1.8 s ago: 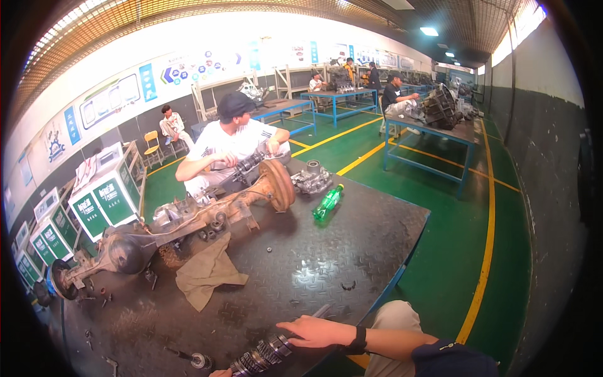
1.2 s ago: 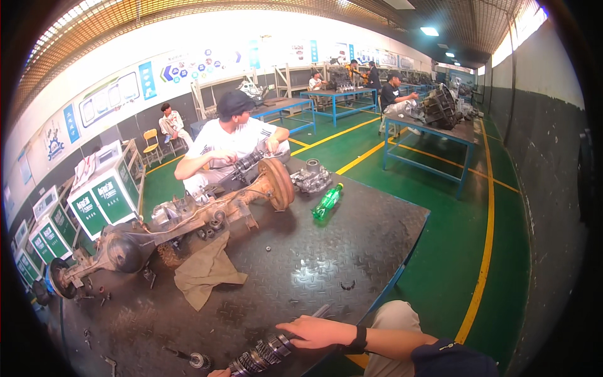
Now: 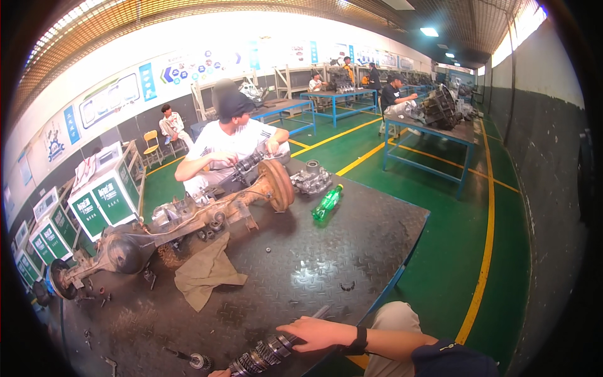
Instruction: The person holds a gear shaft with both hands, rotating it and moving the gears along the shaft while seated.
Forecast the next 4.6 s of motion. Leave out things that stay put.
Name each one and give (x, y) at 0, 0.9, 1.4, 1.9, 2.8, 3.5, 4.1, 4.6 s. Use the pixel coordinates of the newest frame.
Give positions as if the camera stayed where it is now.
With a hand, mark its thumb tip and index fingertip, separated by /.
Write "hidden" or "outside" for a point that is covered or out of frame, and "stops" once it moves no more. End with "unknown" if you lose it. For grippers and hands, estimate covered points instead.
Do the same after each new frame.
right hand: (293, 344)/(278, 327) (295, 345)/(279, 327) (293, 347)/(278, 331) (303, 339)/(287, 326) (303, 341)/(288, 328) (300, 349)/(287, 337) stops

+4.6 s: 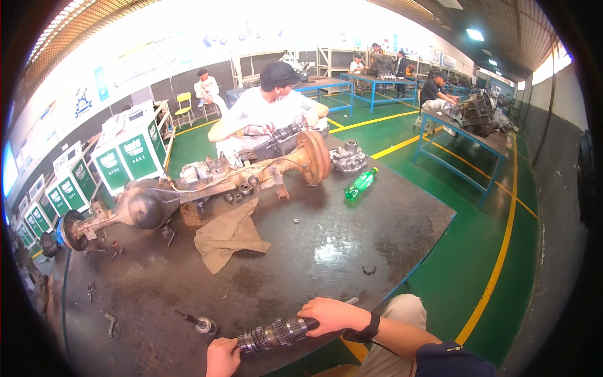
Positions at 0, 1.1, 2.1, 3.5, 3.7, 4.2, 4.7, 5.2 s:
long steel gear shaft with stacked gears: (288, 331) (288, 333) (291, 332) (278, 310) (284, 305) (279, 299) (275, 308) (274, 309)
right hand: (309, 331)/(301, 316) (317, 330)/(312, 315) (345, 318)/(336, 303) (327, 294)/(316, 270) (322, 295)/(308, 275) (299, 300)/(287, 282) (297, 308)/(283, 292) (298, 312)/(284, 294)

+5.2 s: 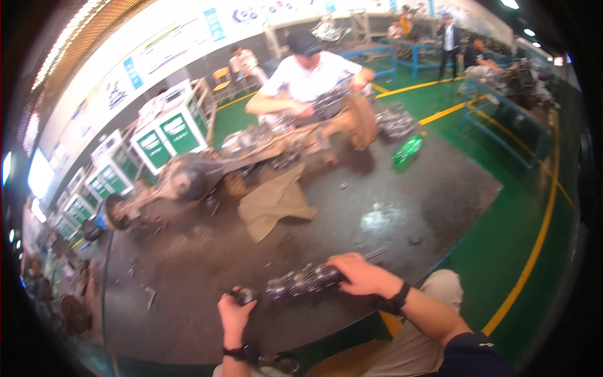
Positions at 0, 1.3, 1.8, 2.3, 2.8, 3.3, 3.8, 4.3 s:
short input shaft with gear and bearing: (242, 296) (245, 294) (249, 296) (250, 298) (242, 298) (258, 298) stops
left hand: (255, 300)/(242, 289) (261, 299)/(244, 287) (263, 305)/(247, 294) (263, 308)/(249, 295) (264, 301)/(248, 292) (284, 300)/(267, 287) (286, 294)/(267, 283) (283, 294)/(268, 284)

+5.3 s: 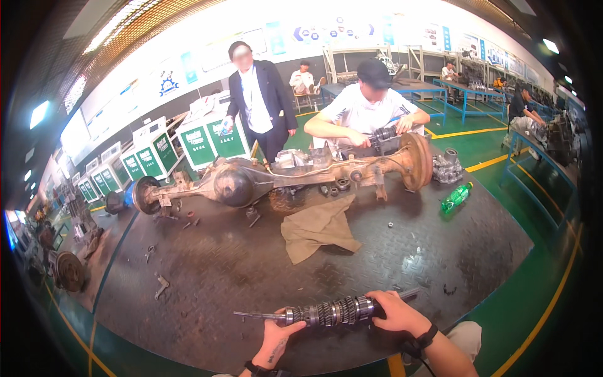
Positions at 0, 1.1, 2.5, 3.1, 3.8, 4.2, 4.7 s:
long steel gear shaft with stacked gears: (351, 310) (353, 311) (354, 312) (357, 311) (357, 310) (360, 309) (365, 306)
short input shaft with gear and bearing: (285, 317) (292, 318) (293, 319) (295, 317) (284, 313) (272, 309) (273, 311)
left hand: (304, 321)/(295, 307) (309, 324)/(300, 305) (310, 324)/(307, 310) (314, 324)/(305, 307) (303, 320)/(291, 303) (288, 314)/(275, 302) (283, 314)/(275, 304)

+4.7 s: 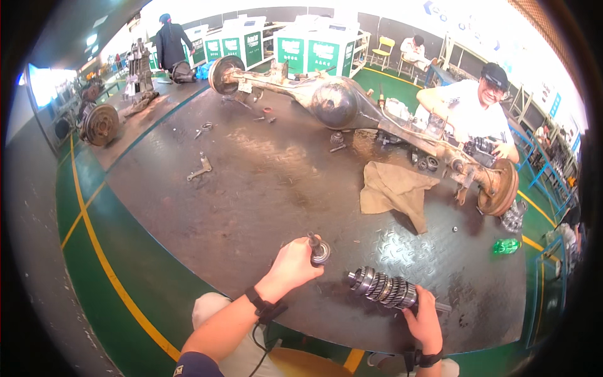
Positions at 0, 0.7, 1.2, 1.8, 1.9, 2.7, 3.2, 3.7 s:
left hand: (326, 260)/(324, 245) (319, 266)/(315, 253) (316, 263)/(314, 250) (316, 259)/(311, 242) (317, 260)/(312, 247) (313, 264)/(308, 245) (317, 265)/(313, 241) (314, 267)/(309, 252)

